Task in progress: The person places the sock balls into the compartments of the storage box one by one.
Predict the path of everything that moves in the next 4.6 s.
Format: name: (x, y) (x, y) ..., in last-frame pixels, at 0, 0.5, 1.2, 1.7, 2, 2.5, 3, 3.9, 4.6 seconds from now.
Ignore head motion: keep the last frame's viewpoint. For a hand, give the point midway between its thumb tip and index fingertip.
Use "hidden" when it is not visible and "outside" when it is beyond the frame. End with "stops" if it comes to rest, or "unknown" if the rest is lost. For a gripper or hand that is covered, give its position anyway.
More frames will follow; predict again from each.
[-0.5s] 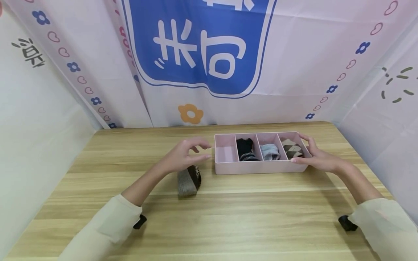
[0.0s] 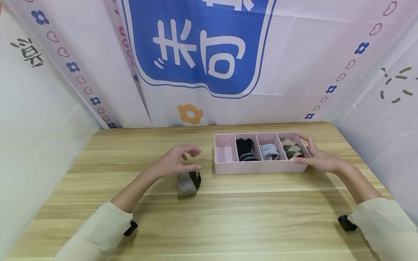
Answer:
gray and brown sock ball: (189, 181) (189, 181) (189, 179) (189, 178) (190, 179) (190, 179) (192, 175) (199, 168) (202, 159)
left hand: (196, 160) (191, 171) (187, 177) (186, 179) (186, 179) (187, 178) (189, 173) (194, 167) (198, 158)

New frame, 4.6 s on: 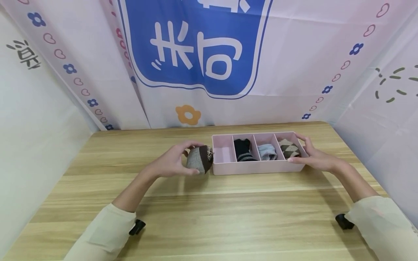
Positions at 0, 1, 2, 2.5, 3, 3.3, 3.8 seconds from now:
gray and brown sock ball: (200, 159) (210, 153) (218, 145) (221, 144) (222, 147) (223, 148) (224, 152)
left hand: (196, 159) (206, 151) (213, 144) (216, 143) (218, 146) (219, 148) (221, 152)

